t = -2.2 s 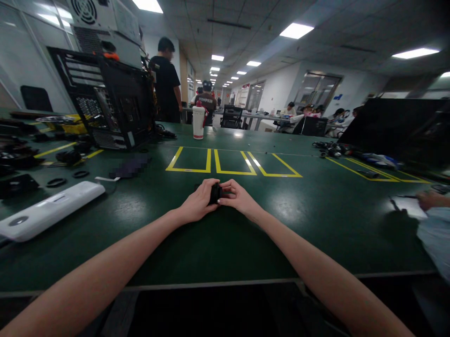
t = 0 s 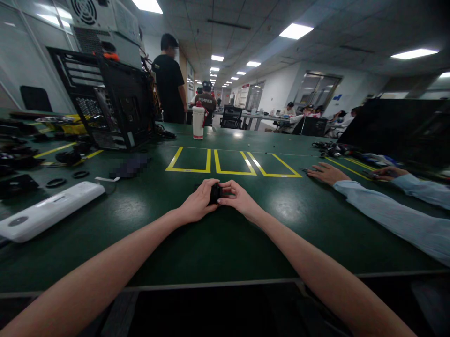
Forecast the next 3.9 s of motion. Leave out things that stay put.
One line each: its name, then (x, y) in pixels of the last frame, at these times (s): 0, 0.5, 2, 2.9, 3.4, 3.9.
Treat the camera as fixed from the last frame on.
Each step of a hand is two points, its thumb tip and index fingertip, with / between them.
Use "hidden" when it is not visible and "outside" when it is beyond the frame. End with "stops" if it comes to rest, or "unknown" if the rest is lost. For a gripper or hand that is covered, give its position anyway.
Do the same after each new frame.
black round housing: (214, 194) (214, 193) (214, 194) (213, 194) (208, 189) (197, 198)
small black lens ring: (220, 193) (219, 193) (220, 194) (222, 193) (227, 196) (233, 204)
left hand: (218, 205)/(221, 184) (218, 205)/(221, 184) (218, 205)/(221, 183) (218, 205)/(220, 183) (213, 196)/(209, 178) (202, 208)/(201, 188)
right hand: (219, 201)/(220, 188) (220, 198)/(219, 187) (221, 193)/(221, 188) (220, 201)/(223, 188) (221, 205)/(222, 188) (228, 211)/(226, 197)

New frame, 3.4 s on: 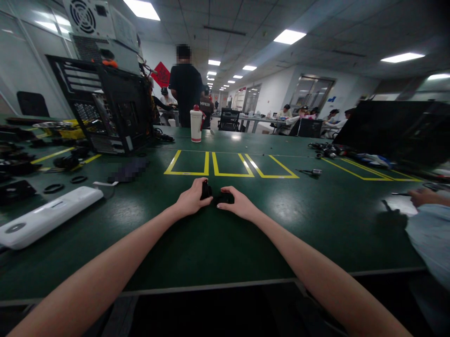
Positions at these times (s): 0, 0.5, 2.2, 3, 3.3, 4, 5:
black round housing: (206, 191) (195, 201) (86, 227) (214, 183) (211, 182) (210, 193) (210, 192)
small black lens ring: (226, 198) (231, 206) (266, 232) (220, 184) (218, 183) (216, 191) (216, 191)
left hand: (212, 198)/(207, 180) (201, 210)/(200, 190) (92, 232)/(102, 217) (220, 189)/(217, 174) (219, 188)/(216, 176) (216, 205)/(218, 182) (215, 202)/(217, 182)
right hand: (219, 207)/(221, 190) (226, 213)/(225, 199) (256, 232)/(253, 222) (219, 183)/(217, 179) (218, 184)/(217, 179) (217, 194)/(215, 188) (215, 197)/(216, 186)

